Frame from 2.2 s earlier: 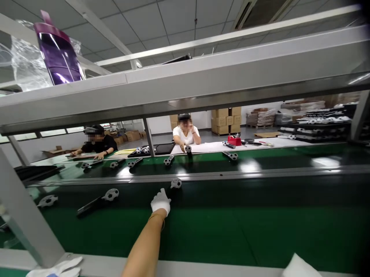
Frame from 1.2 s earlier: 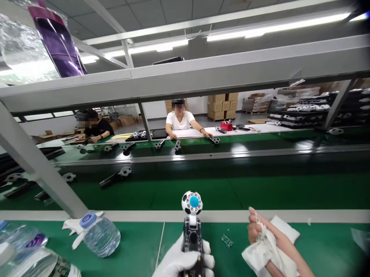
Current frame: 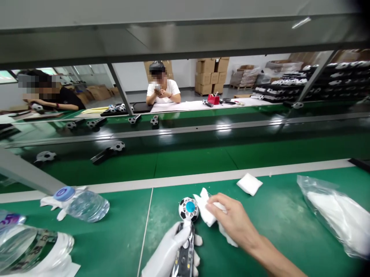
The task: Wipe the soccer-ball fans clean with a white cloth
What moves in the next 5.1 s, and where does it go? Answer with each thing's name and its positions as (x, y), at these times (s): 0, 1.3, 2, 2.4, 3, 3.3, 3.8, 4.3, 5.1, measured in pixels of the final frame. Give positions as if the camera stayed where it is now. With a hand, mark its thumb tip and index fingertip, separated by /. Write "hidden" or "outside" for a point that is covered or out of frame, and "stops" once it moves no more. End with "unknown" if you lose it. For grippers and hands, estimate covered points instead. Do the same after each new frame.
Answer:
soccer-ball handheld fan: (187, 235) (184, 218) (190, 222) (183, 224) (179, 233) (180, 231) (182, 221) stops
crumpled white cloth: (224, 223) (235, 213) (205, 213) (199, 209) (191, 205) (188, 203) hidden hidden hidden
small folded white wipe: (205, 206) (213, 207) (213, 207) (213, 207) (213, 207) (213, 207) (209, 205) (191, 213) (185, 199)
left hand: (184, 228)/(192, 230) (187, 231)/(186, 224) (192, 230)/(191, 234) (187, 217)/(188, 220) (190, 225)/(195, 228) (187, 225)/(195, 232) (178, 231)/(173, 208) (180, 231)/(174, 214) (180, 228)/(176, 213)
right hand: (209, 205)/(208, 210) (218, 193)/(214, 188) (178, 195)/(170, 199) (178, 206)/(166, 200) (184, 195)/(173, 187) (178, 186)/(171, 186) (212, 205)/(211, 200) (195, 210)/(195, 215) (190, 198)/(191, 203)

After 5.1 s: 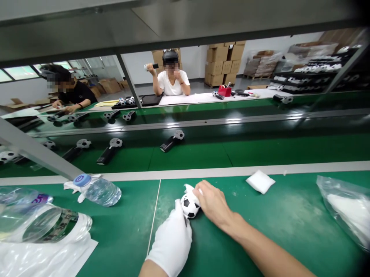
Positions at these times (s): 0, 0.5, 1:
small folded white wipe: (193, 194) (193, 196) (227, 199)
left hand: (187, 220)/(183, 205) (187, 223)/(181, 205) (192, 217)/(192, 212)
right hand: (198, 192)/(198, 197) (195, 194)/(195, 198) (214, 195)/(205, 191)

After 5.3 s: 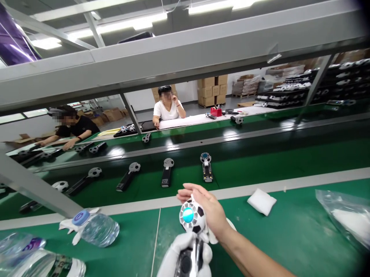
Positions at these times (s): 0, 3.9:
crumpled white cloth: (215, 229) (162, 236)
clear bottle with blue cap: (97, 229) (93, 254)
right hand: (193, 193)/(184, 189) (153, 208)/(157, 216)

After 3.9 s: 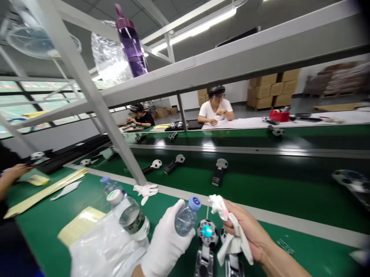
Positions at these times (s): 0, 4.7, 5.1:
soccer-ball handheld fan: (220, 172) hidden (348, 246)
crumpled white cloth: (231, 231) hidden outside

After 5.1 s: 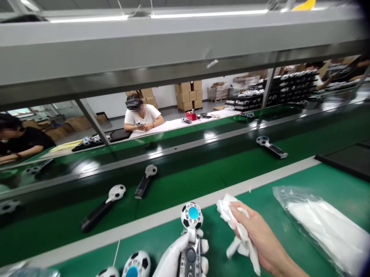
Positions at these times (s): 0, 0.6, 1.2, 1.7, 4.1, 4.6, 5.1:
soccer-ball handheld fan: (191, 240) (183, 260) (177, 251) (166, 249) (209, 173) stops
soccer-ball handheld fan: (146, 181) (146, 181) (146, 181) (146, 181) (124, 229) (157, 242) outside
crumpled white cloth: (238, 229) (206, 239) (201, 236) (222, 225) hidden (207, 236) (193, 264)
left hand: (191, 229)/(203, 234) (188, 263)/(194, 259) (186, 261)/(182, 249) (168, 236)/(182, 242) (132, 211)/(150, 210) (171, 232)/(169, 230) outside/(190, 264)
right hand: (229, 206)/(227, 213) (199, 227)/(197, 230) (195, 233)/(190, 232) (212, 199)/(212, 207) unknown

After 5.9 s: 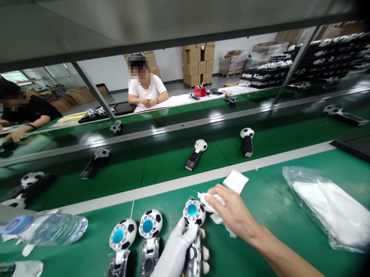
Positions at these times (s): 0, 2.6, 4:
soccer-ball handheld fan: (194, 235) (195, 150) (195, 150)
soccer-ball handheld fan: (196, 155) (195, 246) (192, 225)
crumpled white cloth: (216, 208) (202, 229) (214, 199)
left hand: (193, 227)/(200, 222) (195, 242)/(202, 245) (195, 240)/(194, 238)
right hand: (210, 194)/(210, 200) (199, 222)/(197, 223) (208, 194)/(206, 197)

